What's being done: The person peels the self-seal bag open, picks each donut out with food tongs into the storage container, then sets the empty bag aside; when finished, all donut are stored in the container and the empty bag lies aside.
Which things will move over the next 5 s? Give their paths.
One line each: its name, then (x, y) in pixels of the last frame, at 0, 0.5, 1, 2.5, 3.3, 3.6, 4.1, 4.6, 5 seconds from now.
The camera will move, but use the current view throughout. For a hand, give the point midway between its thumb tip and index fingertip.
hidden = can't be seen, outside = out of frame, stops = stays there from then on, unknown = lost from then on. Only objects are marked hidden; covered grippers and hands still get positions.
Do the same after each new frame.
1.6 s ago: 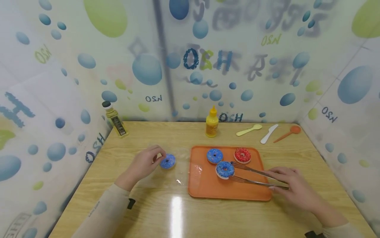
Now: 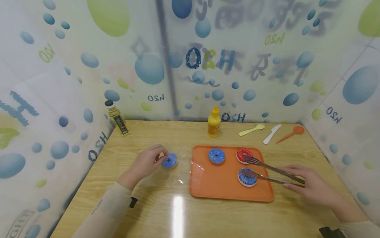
metal food tongs: (274, 174) (245, 171) (218, 171) (198, 167) (193, 164) (193, 165) (198, 167) (210, 171) (223, 172)
blue donut with light sprinkles: (170, 161) (170, 161) (170, 161) (170, 161) (170, 161) (170, 161) (173, 163) (184, 167) (196, 166)
right hand: (276, 178) (247, 175) (223, 175) (200, 169) (194, 167) (194, 167) (198, 170) (213, 173) (227, 175)

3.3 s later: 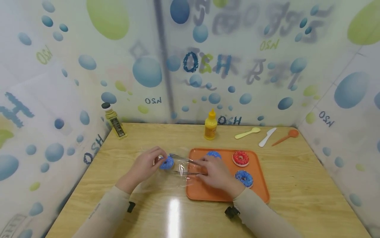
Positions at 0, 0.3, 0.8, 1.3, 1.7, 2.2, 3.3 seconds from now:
metal food tongs: (190, 167) (190, 167) (195, 169) (207, 174) (220, 174) (236, 180) (244, 185)
blue donut with light sprinkles: (166, 163) (166, 163) (170, 166) (181, 169) (193, 168) (207, 175) (211, 178)
clear self-seal bag: (167, 169) (167, 170) (166, 170) (165, 171) (164, 170) (162, 170) (158, 169)
left hand: (163, 159) (163, 160) (161, 160) (158, 160) (158, 159) (155, 161) (149, 163)
right hand: (191, 169) (191, 169) (195, 172) (210, 175) (224, 178) (238, 183) (247, 187)

